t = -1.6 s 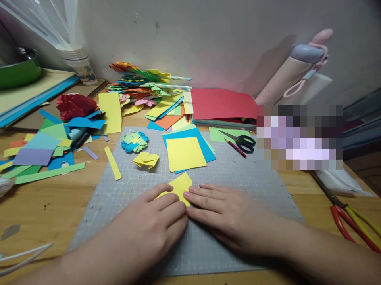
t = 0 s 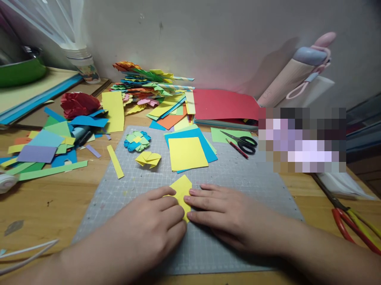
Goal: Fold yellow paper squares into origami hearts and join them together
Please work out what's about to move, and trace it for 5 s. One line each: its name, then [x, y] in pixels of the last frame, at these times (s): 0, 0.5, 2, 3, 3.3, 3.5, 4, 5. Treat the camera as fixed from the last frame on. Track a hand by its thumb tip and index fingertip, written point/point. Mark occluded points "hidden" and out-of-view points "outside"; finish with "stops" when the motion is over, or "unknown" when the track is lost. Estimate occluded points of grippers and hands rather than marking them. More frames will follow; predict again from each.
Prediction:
partly folded yellow origami paper: [180, 194] [180, 196] [181, 196] [182, 193] [183, 193] [183, 193] [181, 195] [173, 202]
left hand: [183, 228]/[188, 231] [181, 212]/[179, 220] [175, 201]/[176, 199] [178, 197]/[177, 198] [178, 196]/[177, 198] [178, 197]/[176, 198] [178, 197]/[177, 198] [154, 203]/[162, 196]
right hand: [208, 224]/[187, 219] [209, 225]/[185, 218] [206, 244]/[181, 218] [201, 244]/[182, 225] [198, 240]/[177, 222] [201, 236]/[178, 223] [192, 230]/[182, 220] [192, 228]/[182, 221]

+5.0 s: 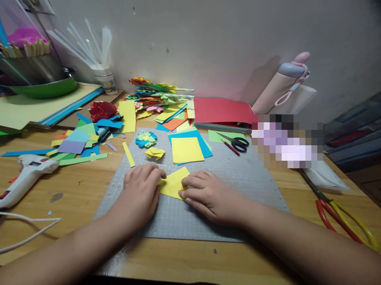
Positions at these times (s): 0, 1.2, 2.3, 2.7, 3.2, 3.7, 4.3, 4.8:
partly folded yellow origami paper: [173, 184] [180, 181] [183, 181] [181, 185] [187, 172] [193, 186] [192, 186] [188, 189]
left hand: [159, 184]/[165, 180] [177, 187]/[175, 192] [179, 197]/[181, 191] [178, 195]/[178, 193] [186, 186]/[187, 190] [186, 184]/[191, 186] [183, 184]/[187, 193] [181, 193]/[180, 203]
right hand: [187, 202]/[180, 199] [187, 212]/[185, 206] [191, 205]/[189, 207] [199, 176]/[191, 178] [195, 188]/[189, 185] [202, 196]/[191, 193] [199, 193]/[193, 195] [193, 196]/[199, 206]

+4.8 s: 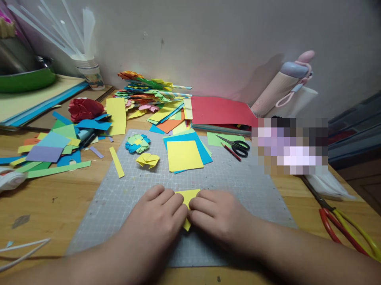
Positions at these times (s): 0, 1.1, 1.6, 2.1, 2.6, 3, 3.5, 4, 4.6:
partly folded yellow origami paper: [186, 205] [188, 210] [187, 220] [187, 223] [189, 226] [189, 224] [189, 201] [185, 204] [183, 201]
left hand: [179, 210]/[177, 223] [184, 215]/[179, 224] [186, 226]/[171, 236] [186, 229]/[176, 231] [190, 229]/[181, 238] [184, 226]/[177, 239] [180, 211]/[177, 223] [179, 213]/[174, 227] [180, 205]/[171, 216]
right hand: [193, 216]/[200, 225] [196, 219]/[202, 226] [194, 229]/[210, 238] [197, 229]/[204, 234] [199, 227]/[207, 243] [202, 224]/[204, 237] [197, 213]/[197, 220] [193, 213]/[193, 218] [192, 204]/[197, 211]

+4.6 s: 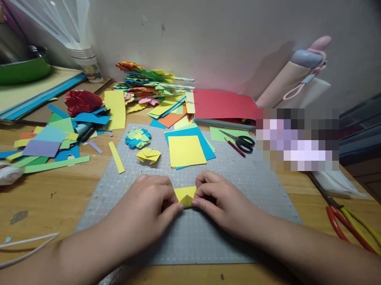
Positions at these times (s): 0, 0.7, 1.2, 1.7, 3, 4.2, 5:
left hand: [182, 201]/[173, 212] [179, 196]/[169, 203] [180, 196]/[167, 204] [181, 195]/[178, 200] [181, 196]/[179, 197] [182, 197]/[179, 196] [163, 192]/[183, 196]
right hand: [195, 201]/[200, 208] [192, 195]/[200, 202] [192, 194]/[200, 202] [192, 195]/[199, 201] [189, 247]/[174, 238] [208, 232]/[189, 216] [193, 220]/[189, 214]

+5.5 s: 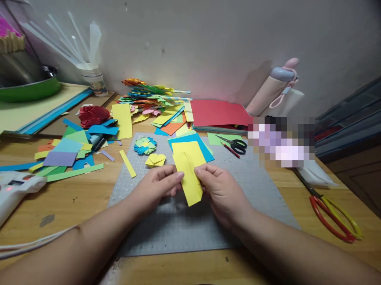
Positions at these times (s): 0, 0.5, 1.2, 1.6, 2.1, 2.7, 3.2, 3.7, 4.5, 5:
partly folded yellow origami paper: [188, 178] [183, 185] [182, 206] [189, 210] [187, 207] [183, 198] [180, 191] [180, 187] [184, 186] [181, 192]
left hand: [185, 174]/[180, 187] [185, 178]/[190, 187] [190, 187]/[185, 195] [192, 190]/[192, 199] [194, 187]/[196, 199] [187, 178]/[180, 187] [183, 174]/[178, 181] [180, 172]/[176, 181] [182, 179]/[178, 182] [181, 172]/[176, 184]
right hand: [194, 168]/[195, 178] [189, 175]/[191, 188] [184, 189]/[192, 201] [186, 190]/[195, 204] [188, 180]/[194, 199] [183, 187]/[194, 199] [185, 183]/[191, 194] [188, 185]/[198, 193] [187, 174]/[189, 186] [184, 187]/[185, 190]

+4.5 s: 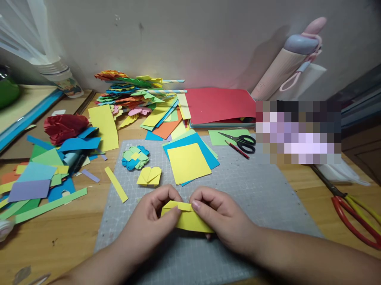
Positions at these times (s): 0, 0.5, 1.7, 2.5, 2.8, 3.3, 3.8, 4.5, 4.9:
partly folded yellow origami paper: [187, 219] [183, 227] [190, 223] [188, 220] [189, 224] [192, 229] [192, 229] [194, 236] [194, 231]
left hand: [184, 208]/[179, 211] [181, 198]/[177, 215] [187, 211]/[182, 220] [184, 206]/[179, 216] [185, 209]/[181, 220] [189, 214]/[183, 225] [186, 210]/[180, 219] [188, 216]/[183, 225] [187, 213]/[180, 222]
right hand: [190, 203]/[194, 214] [187, 218]/[189, 222] [190, 213]/[198, 220] [189, 210]/[196, 219] [190, 215]/[197, 221] [191, 216]/[201, 223] [190, 222]/[197, 221] [192, 219]/[204, 230] [192, 216]/[199, 227]

